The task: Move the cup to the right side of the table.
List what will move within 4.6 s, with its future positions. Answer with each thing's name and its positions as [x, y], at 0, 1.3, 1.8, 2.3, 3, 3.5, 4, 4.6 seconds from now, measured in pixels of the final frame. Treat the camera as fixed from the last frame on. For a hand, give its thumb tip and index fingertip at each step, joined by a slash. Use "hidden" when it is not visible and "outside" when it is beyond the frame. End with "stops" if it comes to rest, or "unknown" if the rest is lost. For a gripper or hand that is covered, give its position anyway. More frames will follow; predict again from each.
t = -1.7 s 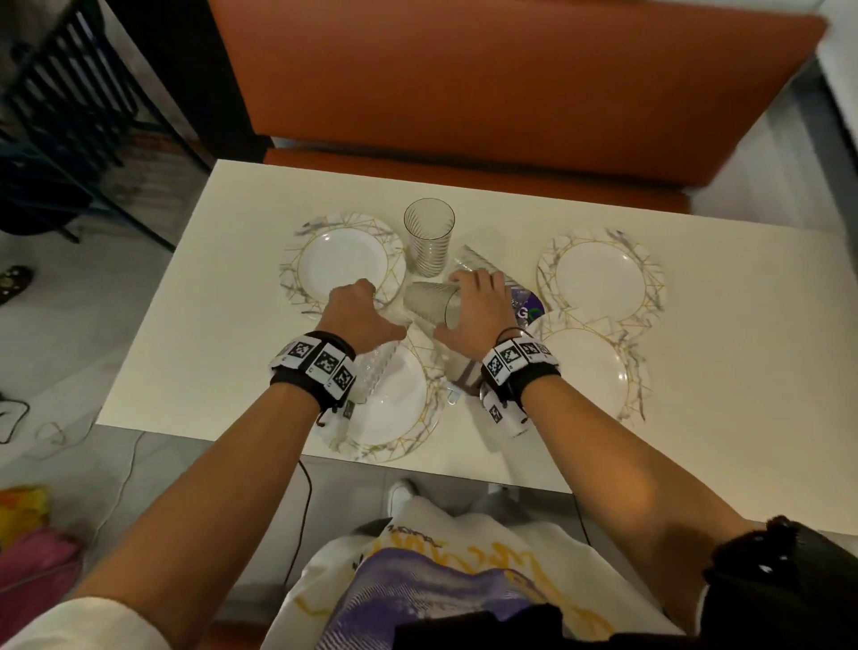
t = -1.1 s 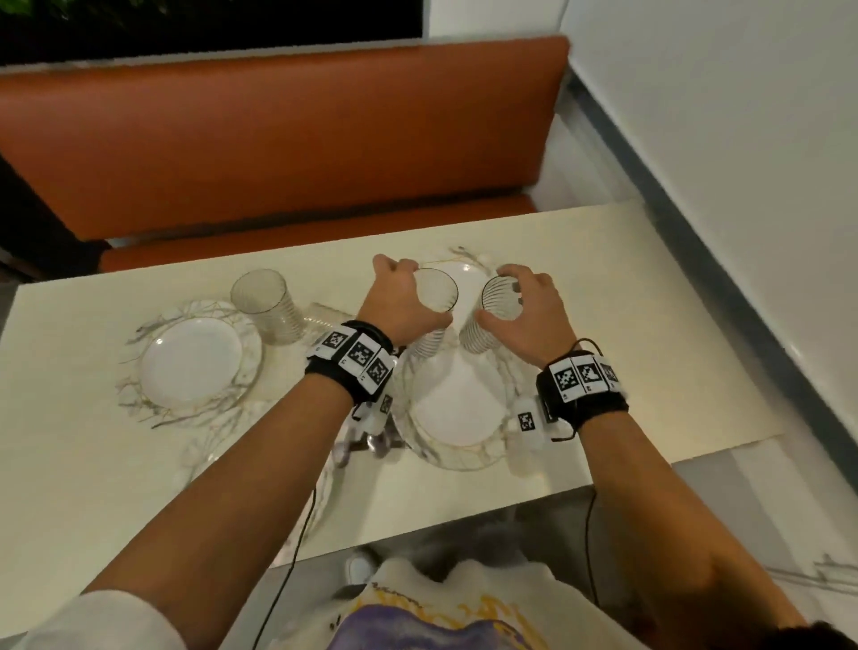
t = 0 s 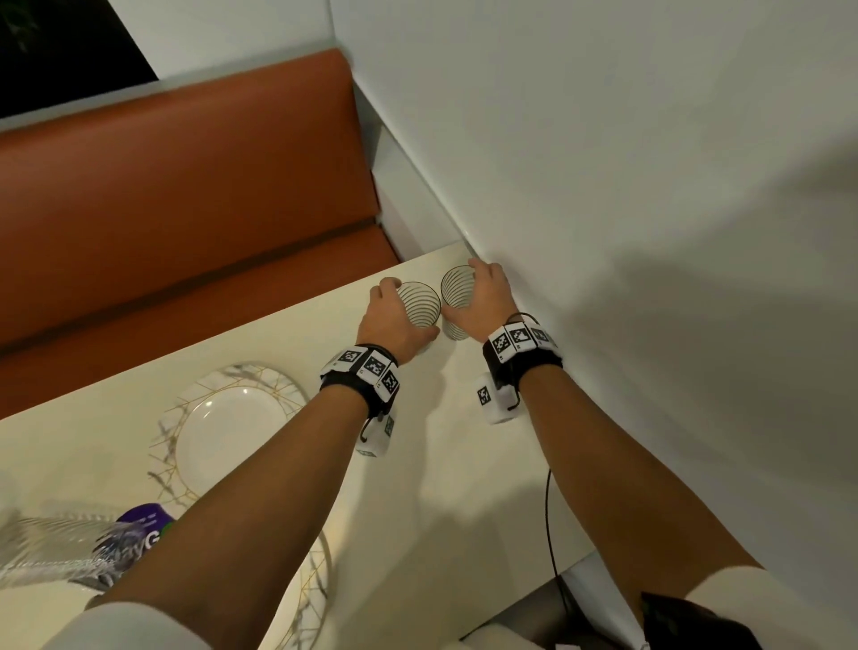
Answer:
ribbed clear glass: outside outside outside outside [103, 451] [398, 384] [439, 359] [439, 366]
ribbed clear glass: [67, 550] [67, 550] [29, 547] [81, 516] [249, 406] [470, 374] [490, 340] [488, 341]
left hand: [438, 330]/[397, 285] [85, 524]/[94, 501] outside outside [91, 483]/[17, 424] [416, 414]/[368, 361] [463, 383]/[411, 343] [377, 423]/[357, 395]
right hand: [438, 309]/[472, 264] [160, 495]/[138, 479] outside outside/[9, 513] [165, 480]/[215, 400] [436, 409]/[485, 358] [472, 374]/[516, 324] [476, 399]/[481, 348]

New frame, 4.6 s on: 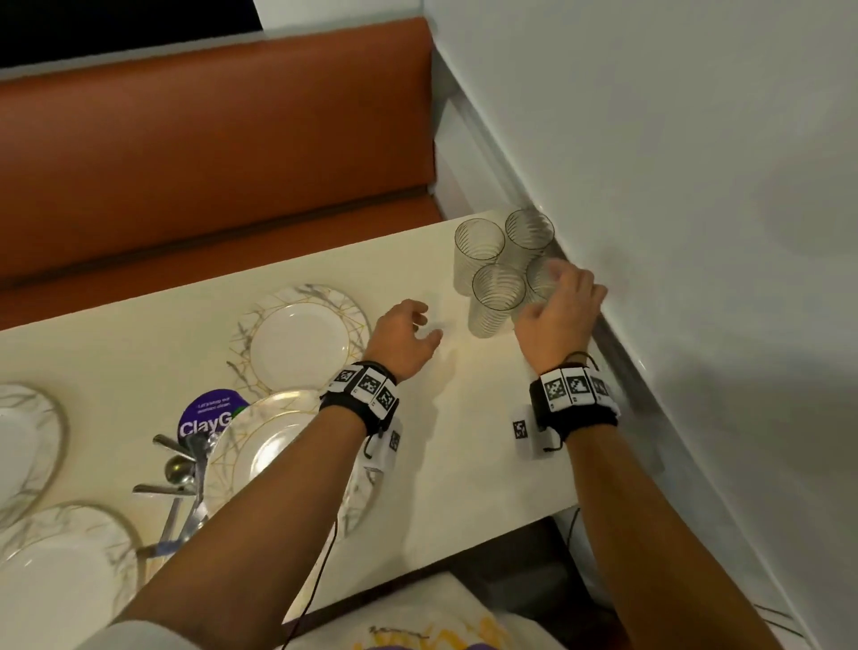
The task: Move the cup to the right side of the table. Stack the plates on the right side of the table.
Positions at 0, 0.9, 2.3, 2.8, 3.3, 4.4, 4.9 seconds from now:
marble-patterned plate: [284, 462] [284, 481] [134, 373] [164, 350] [206, 369] hidden hidden
marble-patterned plate: [299, 344] [299, 344] [315, 347] [332, 300] [235, 352] outside outside
marble-patterned plate: [7, 453] [7, 453] [7, 453] [7, 453] [7, 453] [31, 443] [115, 380]
left hand: [440, 331]/[423, 308] [151, 477]/[164, 467] [5, 394]/[42, 400] [57, 358]/[91, 368] [83, 380]/[112, 377] outside outside
right hand: [537, 311]/[547, 266] [353, 456]/[365, 445] [351, 351]/[378, 338] [378, 281]/[376, 275] [277, 320]/[290, 301] [23, 457]/[61, 439] [111, 347]/[124, 338]

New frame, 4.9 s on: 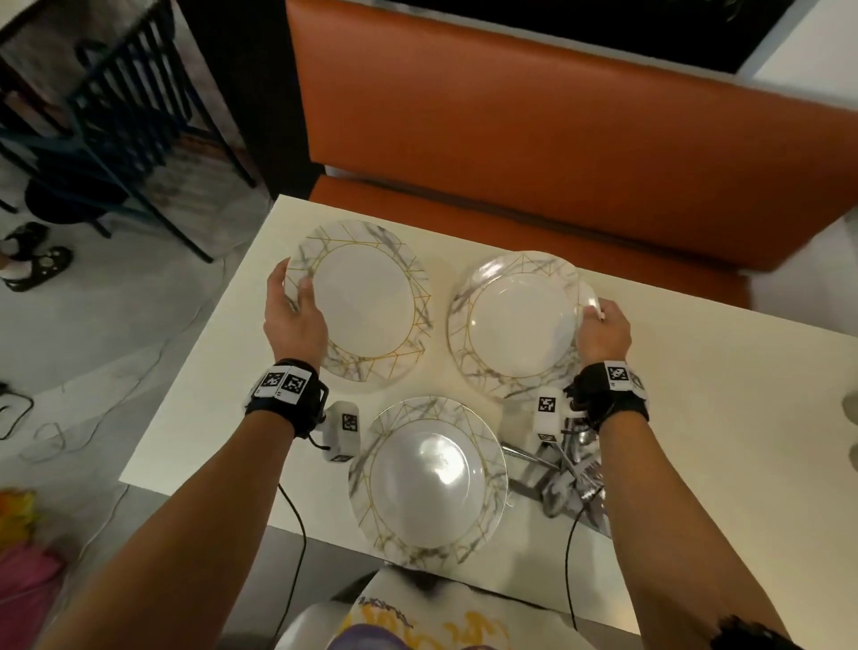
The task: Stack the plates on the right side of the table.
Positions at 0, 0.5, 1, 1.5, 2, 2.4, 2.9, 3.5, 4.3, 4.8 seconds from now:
marble-patterned plate: [361, 300] [448, 337] hidden hidden hidden hidden hidden hidden hidden hidden
marble-patterned plate: [521, 323] [516, 342] [481, 356] [419, 349] [390, 331] [427, 316] [488, 369] hidden hidden hidden
marble-patterned plate: [428, 482] [428, 482] [428, 482] [428, 482] [447, 464] [557, 421] [525, 381] [525, 386] [739, 511] [811, 545]
left hand: [302, 280]/[287, 262] [405, 309]/[407, 289] [421, 330]/[416, 310] [362, 338]/[339, 310] [338, 319]/[311, 287] [387, 293]/[370, 257] [440, 334]/[443, 302] [475, 353]/[462, 321] [690, 466]/[669, 433] [761, 504]/[743, 462]
right hand: [593, 310]/[588, 304] [593, 347]/[581, 336] [558, 368]/[563, 343] [514, 388]/[510, 379] [492, 414]/[497, 421] [629, 392]/[619, 389] [596, 387]/[594, 372] [579, 392]/[607, 375] [787, 536]/[822, 529] [854, 576]/outside

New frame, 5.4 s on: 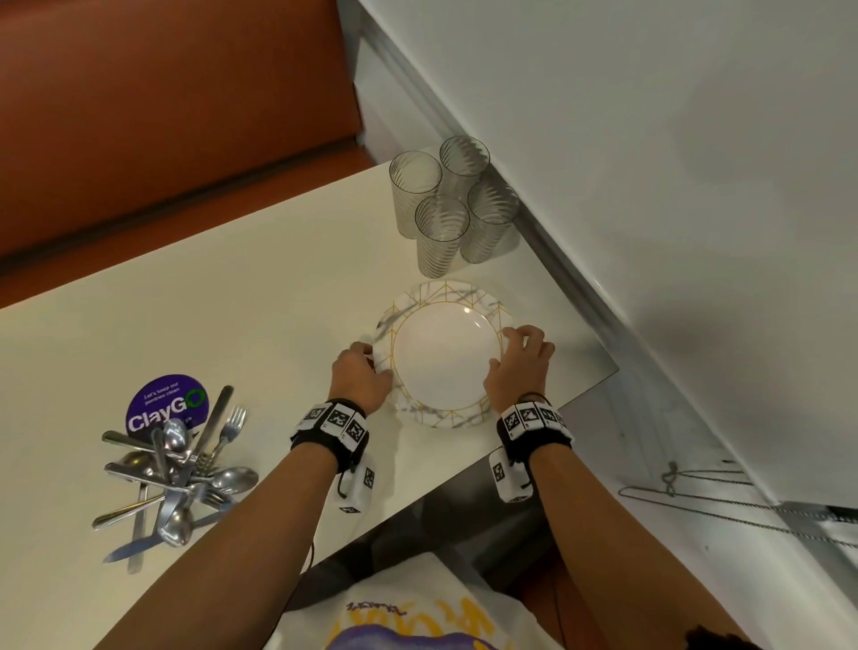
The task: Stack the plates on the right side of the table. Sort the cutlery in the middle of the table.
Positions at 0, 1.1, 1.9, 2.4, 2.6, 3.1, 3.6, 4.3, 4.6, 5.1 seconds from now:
marble-patterned plate: [445, 354] [465, 343] stops
table knife: [210, 423] [210, 423] [213, 424] [222, 422] [211, 386] [79, 386] [83, 398] [110, 437] [106, 433] [107, 429]
table knife: hidden hidden hidden hidden hidden hidden hidden [195, 494] [200, 489] [191, 465]
left hand: [390, 371]/[372, 353] [264, 392]/[273, 387] [152, 475]/[155, 470] [151, 465]/[157, 459] [128, 452]/[143, 445] [104, 434]/[115, 434] [80, 458]/[113, 455] [99, 475]/[127, 475] [96, 471]/[122, 474] [99, 467]/[123, 467]
right hand: [494, 366]/[506, 337] [361, 370]/[347, 353] [199, 454]/[193, 446] [234, 401]/[229, 408] [234, 382]/[227, 387] [79, 417]/[83, 409] [69, 432]/[68, 419] [205, 509]/[222, 492] [222, 498]/[233, 479] [214, 473]/[229, 469]

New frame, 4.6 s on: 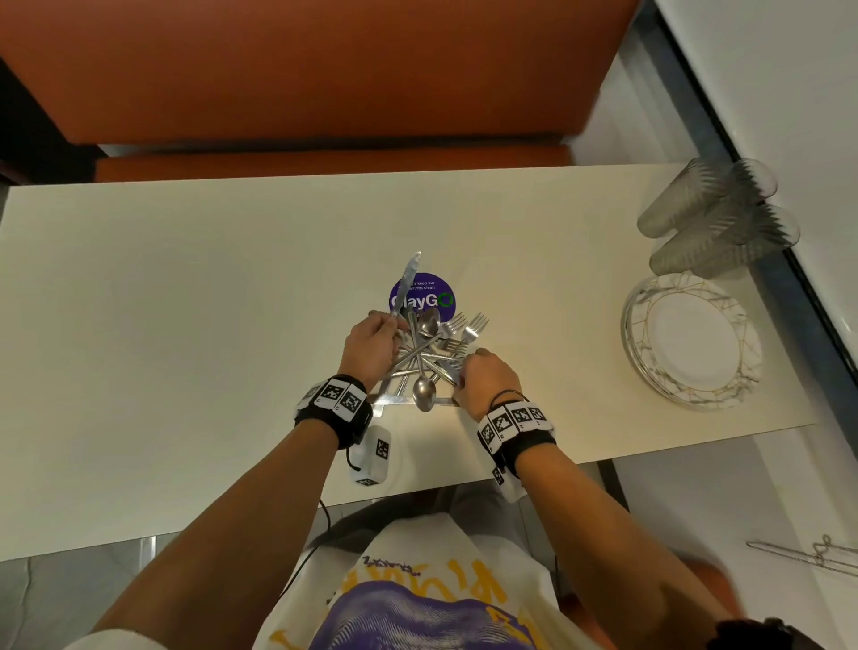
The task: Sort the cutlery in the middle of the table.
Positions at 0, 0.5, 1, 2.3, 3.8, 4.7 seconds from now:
table knife: [402, 295] [408, 291] [419, 258] [417, 273] [333, 328] [395, 275]
table knife: [441, 371] [458, 347] [472, 300] [418, 270] hidden hidden
table knife: [418, 401] [418, 401] [418, 401] [418, 401] [387, 402] [381, 282]
left hand: [391, 321]/[405, 331] [398, 318]/[411, 326] [401, 291]/[417, 297] [401, 294]/[415, 310] [325, 361]/[339, 363] [383, 316]/[397, 319]
right hand: [459, 385]/[466, 375] [478, 360]/[483, 362] [491, 259]/[489, 266] [437, 230]/[442, 234] [394, 403]/[403, 407] [406, 276]/[401, 276]

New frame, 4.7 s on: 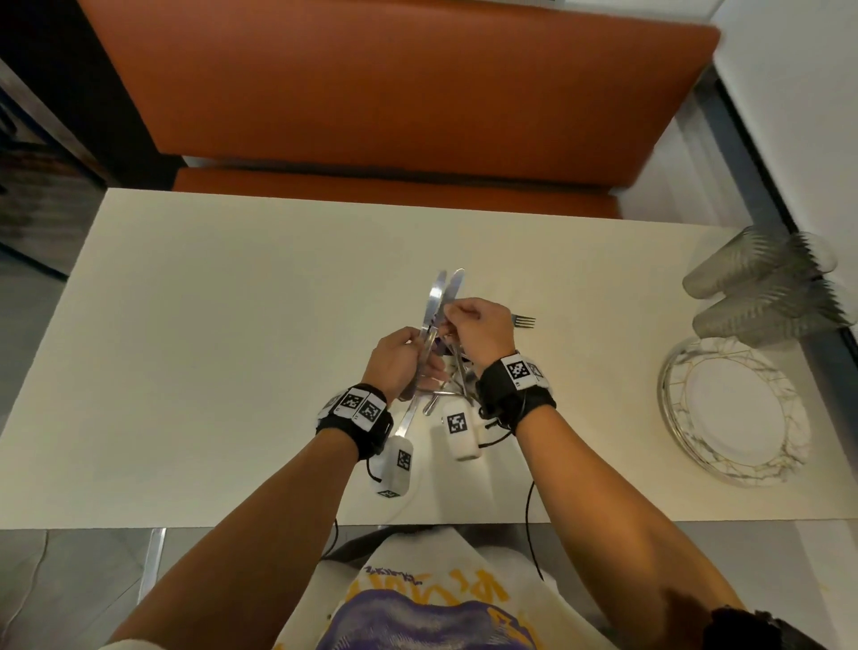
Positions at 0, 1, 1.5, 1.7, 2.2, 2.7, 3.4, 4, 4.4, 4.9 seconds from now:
table knife: [440, 308] [424, 316] [393, 334] [397, 333] [383, 338] [361, 343] [359, 336] [352, 361] [324, 346] [328, 346]
table knife: [412, 409] [412, 409] [412, 409] [412, 409] [412, 409] [385, 357] [373, 353] [373, 353] [331, 369] [334, 355]
left hand: [423, 346]/[436, 350] [405, 345]/[417, 356] [387, 365]/[390, 372] [388, 364]/[393, 371] [374, 369]/[379, 375] [364, 371]/[362, 382] [365, 373]/[357, 372] [361, 397]/[350, 401] [335, 377]/[336, 385] [320, 385]/[337, 383]
right hand: [450, 310]/[444, 309] [455, 303]/[447, 301] [457, 368]/[455, 356] [471, 362]/[471, 344] [425, 375]/[431, 372] [409, 375]/[409, 364] [452, 360]/[456, 351] [395, 369]/[392, 358] [355, 384]/[370, 364] [379, 370]/[384, 361]

